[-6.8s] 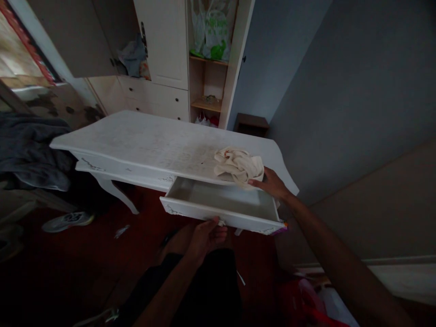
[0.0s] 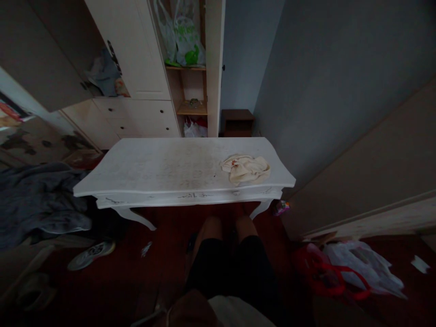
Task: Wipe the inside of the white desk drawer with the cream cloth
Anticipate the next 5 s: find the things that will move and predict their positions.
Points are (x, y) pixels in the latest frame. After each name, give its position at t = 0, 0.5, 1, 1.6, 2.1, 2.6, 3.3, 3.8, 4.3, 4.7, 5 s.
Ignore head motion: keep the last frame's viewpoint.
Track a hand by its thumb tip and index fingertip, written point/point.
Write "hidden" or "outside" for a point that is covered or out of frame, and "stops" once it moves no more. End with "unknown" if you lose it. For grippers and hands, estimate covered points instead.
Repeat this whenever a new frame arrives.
cream cloth: (245, 169) (239, 167) (230, 177) (232, 202) (202, 205) (203, 205) (230, 204) (267, 200) (243, 203) (223, 206) (202, 206)
left hand: outside/(198, 304) (226, 214)/(226, 212) (210, 185)/(212, 186) (193, 167)/(196, 167) stops

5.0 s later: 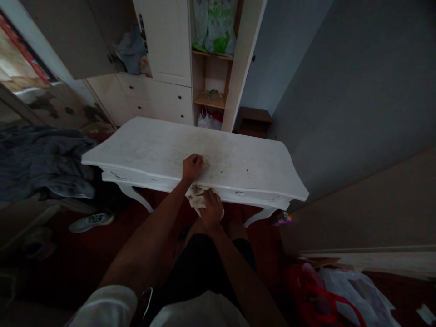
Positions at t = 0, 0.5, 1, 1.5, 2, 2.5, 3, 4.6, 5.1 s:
cream cloth: (202, 200) (213, 203) (255, 209) (270, 204) (258, 198) (235, 160) (236, 162) (242, 166) (242, 166)
right hand: (203, 203)/(205, 191) (216, 207)/(215, 194) (259, 215)/(254, 200) (280, 207)/(283, 197) (267, 196)/(266, 186) (243, 166)/(244, 154) (248, 175)/(248, 158) unknown

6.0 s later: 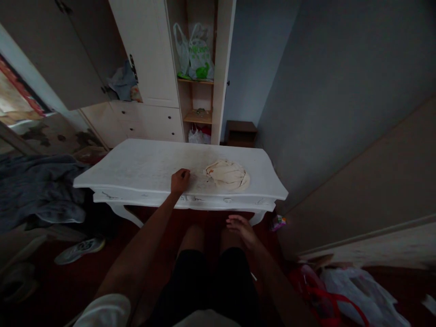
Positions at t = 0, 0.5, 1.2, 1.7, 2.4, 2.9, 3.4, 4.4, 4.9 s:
white desk drawer: (230, 203) (230, 203) (230, 203) (230, 203) (228, 203) (228, 216) (228, 232) (226, 236) (228, 236)
left hand: (188, 173)/(190, 173) (186, 172)/(189, 171) (185, 172)/(188, 170) (186, 173)/(188, 172) (185, 173)/(188, 172) (186, 173)/(188, 171) (186, 173)/(188, 172) (190, 170)/(190, 172) (245, 182)/(237, 158)
right hand: (231, 220)/(230, 218) (227, 205)/(227, 206) (258, 190)/(258, 187) (233, 203)/(228, 207) (226, 207)/(224, 213) unknown

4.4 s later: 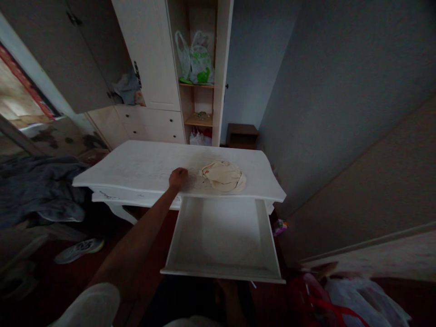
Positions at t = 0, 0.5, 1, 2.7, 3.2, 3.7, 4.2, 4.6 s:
cream cloth: (223, 176) (225, 177) (205, 204) hidden (216, 212) (247, 215) (243, 229) (247, 247)
left hand: (186, 170)/(187, 172) (241, 182)/(233, 158) (215, 203)/(214, 190) unknown

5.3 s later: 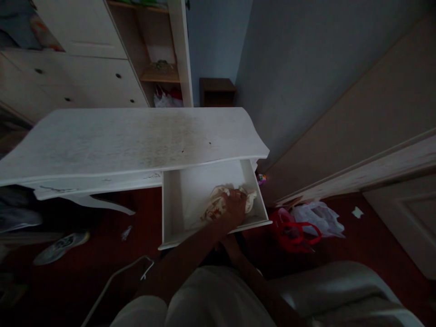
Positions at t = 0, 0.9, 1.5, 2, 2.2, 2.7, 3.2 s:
cream cloth: (228, 203) (192, 200) (190, 182) (190, 181) (190, 182) (193, 184) (215, 187)
left hand: (240, 206)/(242, 196) (191, 203)/(193, 191) (192, 181)/(189, 171) (193, 182)/(191, 172) (193, 181)/(191, 172) (193, 184)/(195, 172) (223, 193)/(226, 183)

